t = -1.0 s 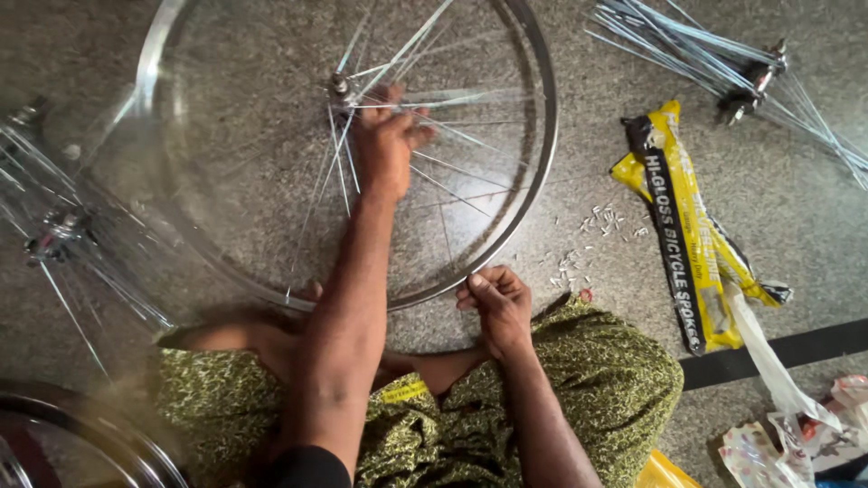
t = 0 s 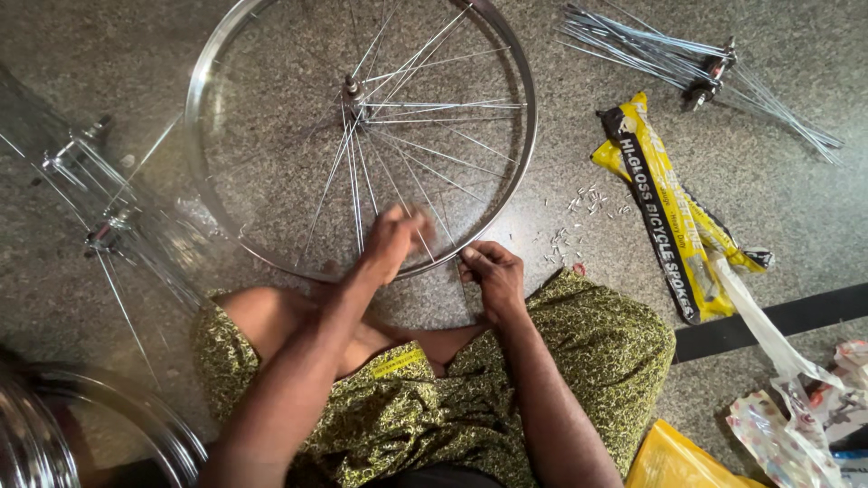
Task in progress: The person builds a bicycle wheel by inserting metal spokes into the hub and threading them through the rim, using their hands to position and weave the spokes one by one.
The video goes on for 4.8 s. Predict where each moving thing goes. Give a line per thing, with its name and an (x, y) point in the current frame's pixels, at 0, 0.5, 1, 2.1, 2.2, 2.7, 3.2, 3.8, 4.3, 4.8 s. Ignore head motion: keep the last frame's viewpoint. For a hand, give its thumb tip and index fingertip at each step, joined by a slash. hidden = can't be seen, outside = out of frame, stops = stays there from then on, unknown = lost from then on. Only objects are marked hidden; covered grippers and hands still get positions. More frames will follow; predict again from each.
left hand: (420, 212)/(427, 211) (413, 183)/(421, 179) (440, 235)/(438, 231) (442, 240)/(436, 234) (443, 239)/(436, 233) (442, 237)/(432, 234) (446, 245)/(438, 249) (448, 245)/(437, 252) (445, 247)/(437, 248) (446, 246)/(432, 254)
right hand: (467, 250)/(464, 252) (465, 261)/(461, 259) (448, 263)/(451, 262) (452, 265)/(450, 268) (447, 269)/(445, 273) (450, 261)/(458, 264) (451, 259)/(455, 263) (452, 259)/(457, 260) (450, 260)/(454, 261) (499, 257)/(492, 243)

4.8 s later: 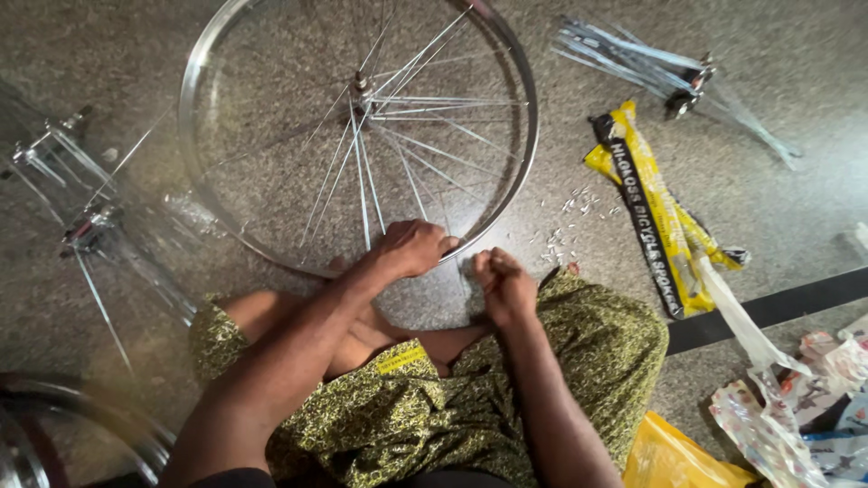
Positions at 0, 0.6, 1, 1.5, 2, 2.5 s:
left hand: (446, 246)/(432, 254) (438, 251)/(430, 256) (442, 249)/(435, 257) (391, 254)/(384, 257) (445, 232)/(443, 229) (447, 231)/(439, 229)
right hand: (498, 257)/(490, 243) (520, 249)/(518, 239) (509, 246)/(512, 241) (479, 256)/(478, 250) (454, 254)/(458, 254) (449, 255)/(455, 258)

